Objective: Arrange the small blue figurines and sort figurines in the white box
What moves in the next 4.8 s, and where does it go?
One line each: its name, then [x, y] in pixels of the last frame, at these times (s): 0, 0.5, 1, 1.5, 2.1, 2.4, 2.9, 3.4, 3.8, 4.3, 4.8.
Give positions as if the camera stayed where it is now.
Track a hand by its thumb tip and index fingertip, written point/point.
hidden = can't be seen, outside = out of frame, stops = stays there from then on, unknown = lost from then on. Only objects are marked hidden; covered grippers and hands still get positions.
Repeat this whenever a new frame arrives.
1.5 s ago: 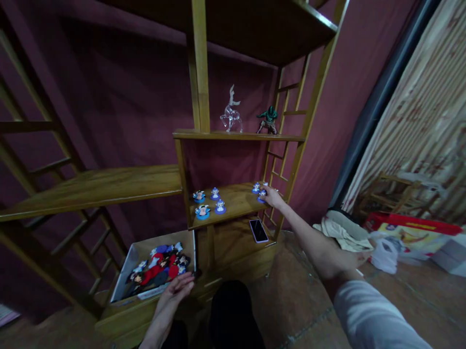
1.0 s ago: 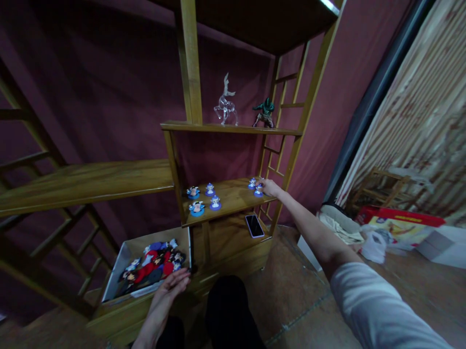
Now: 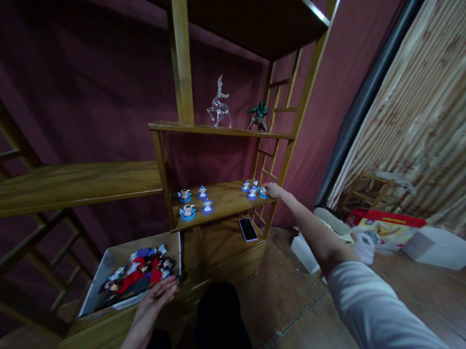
red round disc base: hidden hidden hidden hidden hidden hidden hidden [158, 269] [149, 258] [109, 265] [103, 266]
left hand: [175, 285]/[174, 278] [175, 284]/[174, 278] [173, 283]/[174, 278] [173, 284]/[175, 279] [136, 297]/[134, 295] [126, 268]/[122, 264] [111, 261]/[107, 257] [114, 259]/[111, 255] [145, 256]/[144, 254] [107, 265]/[103, 261] [98, 269]/[95, 263]
right hand: [265, 194]/[261, 191] [256, 190]/[252, 185] [256, 194]/[250, 193] [254, 194]/[249, 191] [225, 238]/[220, 236] [173, 271]/[168, 275] [161, 259]/[159, 261] [157, 265]/[158, 264] [148, 255]/[150, 254] [164, 247]/[162, 248] [162, 267]/[162, 271]

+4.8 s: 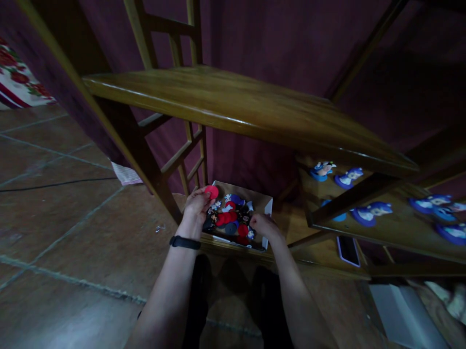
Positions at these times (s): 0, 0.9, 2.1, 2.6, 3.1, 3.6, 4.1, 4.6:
red round disc base: [211, 192] [235, 197] [248, 221] stops
purple and white figurine: [250, 233] [252, 219] [263, 203] [266, 203] [267, 205] [260, 202] [255, 203] [255, 204]
left hand: [211, 195]/[210, 189] [233, 199]/[232, 195] [234, 208]/[236, 208] [237, 225]/[240, 220] [239, 223]/[242, 220] [247, 205]/[249, 199] [246, 204]/[246, 201] [248, 202]/[247, 202]
right hand: [251, 223]/[250, 227] [248, 223]/[251, 218] [264, 206]/[263, 200] [264, 205]/[263, 200] [265, 206]/[264, 201] [265, 204]/[264, 197] [259, 206]/[258, 199] [259, 207]/[258, 199]

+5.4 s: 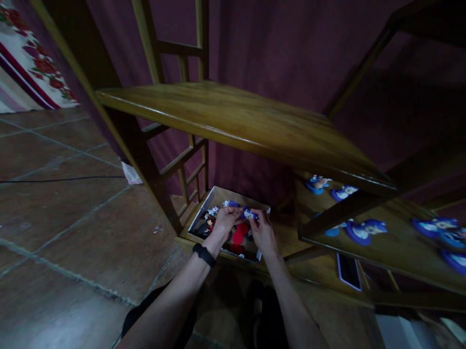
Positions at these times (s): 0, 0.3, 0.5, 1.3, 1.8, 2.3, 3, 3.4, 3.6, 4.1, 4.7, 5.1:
left hand: [246, 209]/[244, 214] [246, 210]/[245, 215] [247, 212]/[247, 216] [247, 214]/[247, 216] [245, 212]/[242, 210] [249, 215]/[247, 212] [252, 216]/[250, 215] [248, 216]/[243, 215] [248, 217]/[245, 213] [253, 215]/[251, 207] [251, 215]/[249, 210] [246, 216]/[243, 213]

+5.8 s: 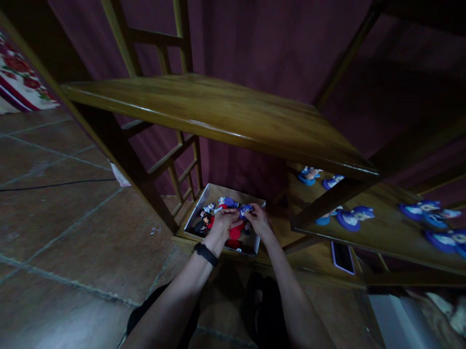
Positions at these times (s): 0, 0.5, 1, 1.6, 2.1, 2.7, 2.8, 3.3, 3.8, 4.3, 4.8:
left hand: [241, 213]/[237, 211] [242, 212]/[238, 209] [241, 209]/[241, 207] [241, 211]/[239, 209] [241, 211]/[240, 210] [240, 211]/[238, 210] [239, 211]/[238, 210] [245, 217]/[243, 208] [239, 215]/[242, 206] [240, 218]/[244, 207] [243, 216]/[246, 208]

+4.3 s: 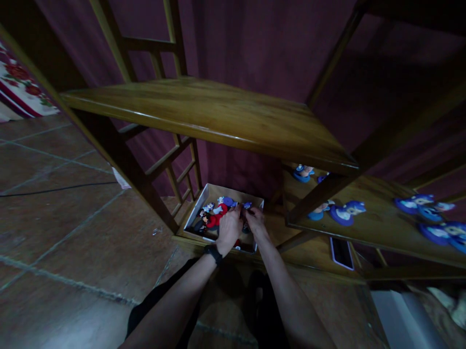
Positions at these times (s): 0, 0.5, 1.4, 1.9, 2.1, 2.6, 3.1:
purple and white figurine: [247, 207] [241, 206] [237, 205] [243, 207] stops

